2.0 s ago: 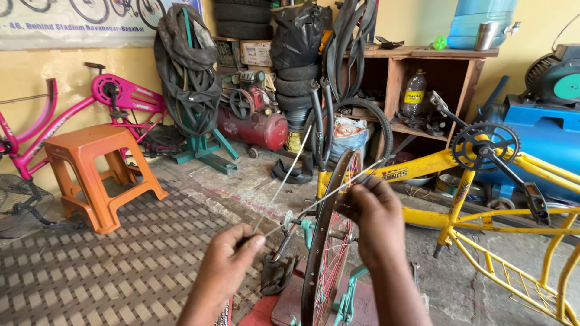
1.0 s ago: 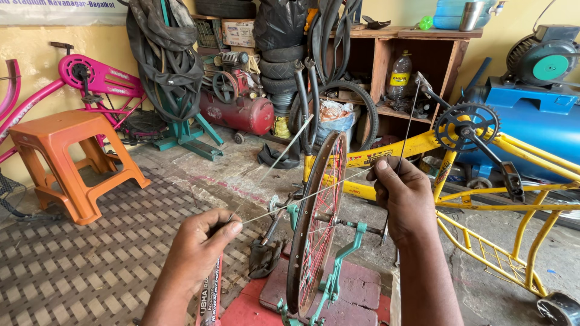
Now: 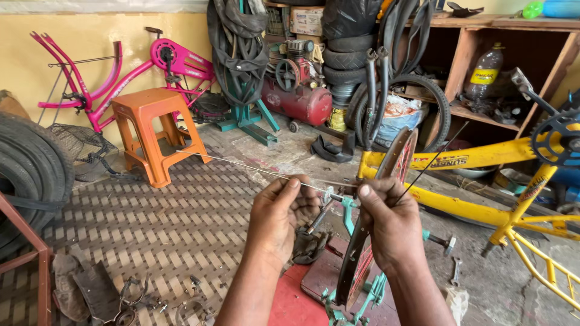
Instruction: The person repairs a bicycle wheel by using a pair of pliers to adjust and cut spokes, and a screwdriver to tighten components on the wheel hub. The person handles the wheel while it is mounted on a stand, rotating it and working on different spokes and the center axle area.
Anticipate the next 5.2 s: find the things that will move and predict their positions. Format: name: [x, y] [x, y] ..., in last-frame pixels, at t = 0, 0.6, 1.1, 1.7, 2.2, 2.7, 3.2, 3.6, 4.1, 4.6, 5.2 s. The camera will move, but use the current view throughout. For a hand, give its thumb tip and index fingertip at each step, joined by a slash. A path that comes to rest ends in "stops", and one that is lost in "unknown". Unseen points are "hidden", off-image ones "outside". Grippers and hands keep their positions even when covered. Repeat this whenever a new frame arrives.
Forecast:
dark bicycle spoke: [417, 179] hidden hidden hidden hidden [338, 200] [279, 201] hidden hidden hidden hidden
silver bicycle spoke: [295, 176] [364, 177] [418, 179] [382, 240] [415, 210] [328, 206] [258, 210] [224, 179] outside outside outside
silver bicycle spoke: [265, 172] [339, 176] [340, 201] [340, 226] [329, 225] [307, 192] [255, 203] [223, 174] outside outside outside
left hand: [296, 182]/[306, 183] [346, 219]/[338, 219] [358, 219]/[350, 214] [351, 239]/[344, 237] [339, 220]/[346, 213] [313, 193]/[289, 163] [253, 192]/[267, 186] [228, 196]/[239, 189] outside outside outside
right hand: [364, 188]/[370, 192] [367, 184]/[369, 172] [410, 190]/[407, 191] [372, 247]/[372, 255] [401, 224]/[403, 229] [329, 219]/[328, 206] [299, 145]/[277, 146] [236, 161]/[231, 156] [64, 283]/[76, 274] [84, 312]/[92, 291] [204, 240]/[210, 230]

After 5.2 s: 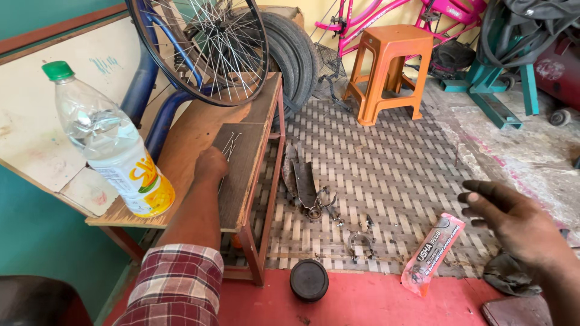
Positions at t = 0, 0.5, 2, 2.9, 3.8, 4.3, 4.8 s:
dark bicycle spoke: hidden hidden [565, 122] outside outside outside outside
silver bicycle spoke: [227, 152] [222, 159] [558, 146] outside outside outside outside
silver bicycle spoke: [227, 161] [225, 177] [225, 177] hidden hidden hidden hidden
left hand: [218, 162]/[217, 159] [219, 166]/[212, 161] [557, 151]/[564, 139] outside outside outside outside
right hand: [469, 195]/[467, 188] [441, 195]/[439, 186] [534, 207]/[530, 202] outside outside outside outside

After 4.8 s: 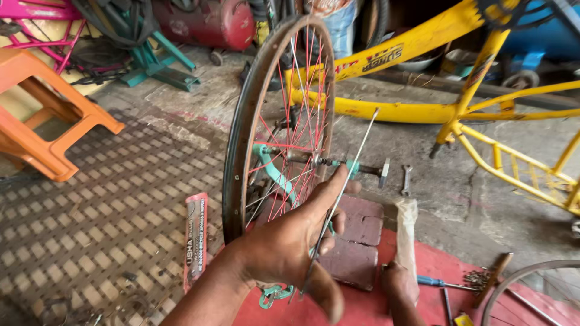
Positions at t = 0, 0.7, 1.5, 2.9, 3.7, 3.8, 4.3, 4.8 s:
dark bicycle spoke: [322, 235] [158, 198] [213, 132] [189, 201] [208, 187] [214, 184] [222, 188] [224, 188]
silver bicycle spoke: [335, 204] [172, 158] [245, 136] [233, 152] [259, 116] [264, 115] [265, 132] [278, 118]
ring-shaped metal spoke key: hidden hidden hidden [340, 116] [340, 127] [346, 125] [355, 135] [336, 139]
left hand: [324, 317]/[347, 171] [139, 128]/[235, 167] [264, 184]/[292, 190] [221, 173]/[253, 132] [231, 164]/[255, 120] [237, 163]/[260, 122] [255, 169]/[267, 167] [263, 175]/[280, 150]
right hand: [384, 258]/[389, 263] outside/[565, 33] [400, 121]/[400, 100] [374, 137]/[353, 73] [365, 144]/[362, 66] [383, 128]/[363, 81] [353, 133]/[355, 107] [348, 149]/[335, 89]

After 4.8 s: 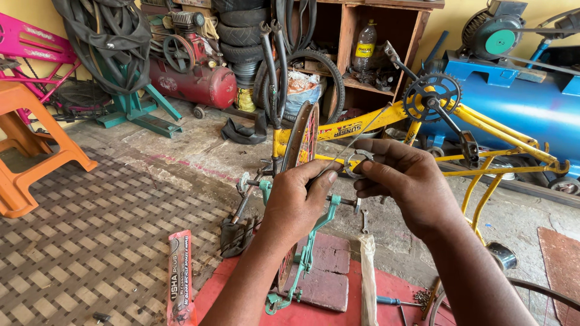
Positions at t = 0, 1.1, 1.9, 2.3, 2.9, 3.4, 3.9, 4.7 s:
silver bicycle spoke: [340, 154] [354, 157] [344, 169] [342, 157] [339, 160] [340, 164] [346, 162] hidden
ring-shaped metal spoke key: [359, 163] [366, 167] [360, 167] [359, 157] [353, 160] [355, 163] [357, 169] [521, 181]
left hand: [334, 174]/[336, 167] [341, 180]/[344, 175] [339, 178]/[339, 174] [333, 176]/[336, 174] [333, 174]/[336, 169] [332, 173]/[333, 164] [336, 174]/[337, 172] [408, 205]/[406, 195]
right hand: [366, 165]/[357, 146] [381, 165]/[366, 157] [380, 161]/[364, 155] [371, 165]/[364, 142] [364, 169]/[359, 144] [368, 168]/[362, 152] [361, 182]/[364, 168] [508, 183]/[506, 174]

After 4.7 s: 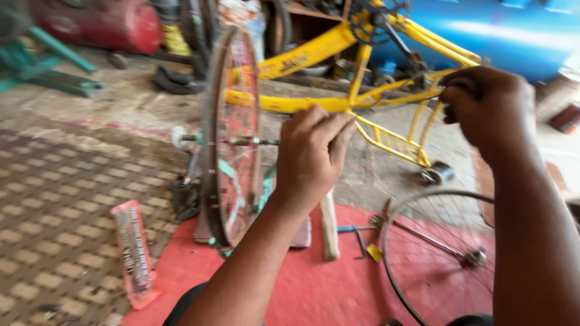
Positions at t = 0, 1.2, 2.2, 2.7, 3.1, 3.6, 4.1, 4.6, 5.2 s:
ring-shaped metal spoke key: [460, 87] [540, 109] hidden hidden hidden outside outside outside outside
metal pliers: hidden hidden hidden hidden hidden outside [417, 53] [293, 67] [303, 81]
left hand: [350, 126]/[348, 116] [507, 131]/[517, 111] unknown
right hand: [449, 91]/[447, 82] [529, 116]/[522, 107] unknown

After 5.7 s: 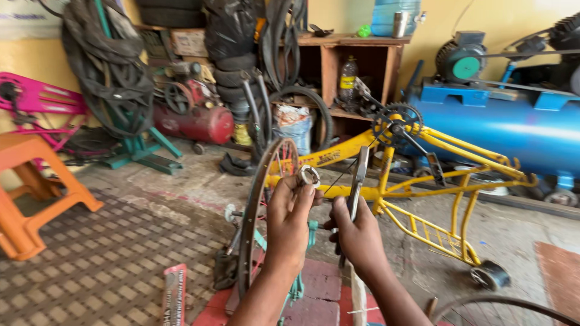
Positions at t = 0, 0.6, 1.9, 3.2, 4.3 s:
dark bicycle spoke: [340, 177] hidden hidden [348, 187] [282, 147]
ring-shaped metal spoke key: [309, 177] [324, 174] hidden [363, 192] [377, 180]
metal pliers: [355, 195] [347, 201] [328, 202] [338, 210] [309, 198]
left hand: [309, 186]/[312, 179] [321, 181]/[320, 179] [337, 207]/[339, 203] [341, 231]/[338, 213] [316, 223]/[304, 220]
right hand: [339, 201]/[338, 211] [334, 222]/[344, 222] [318, 239]/[325, 198] [362, 185]/[349, 183] [388, 178]/[378, 168]

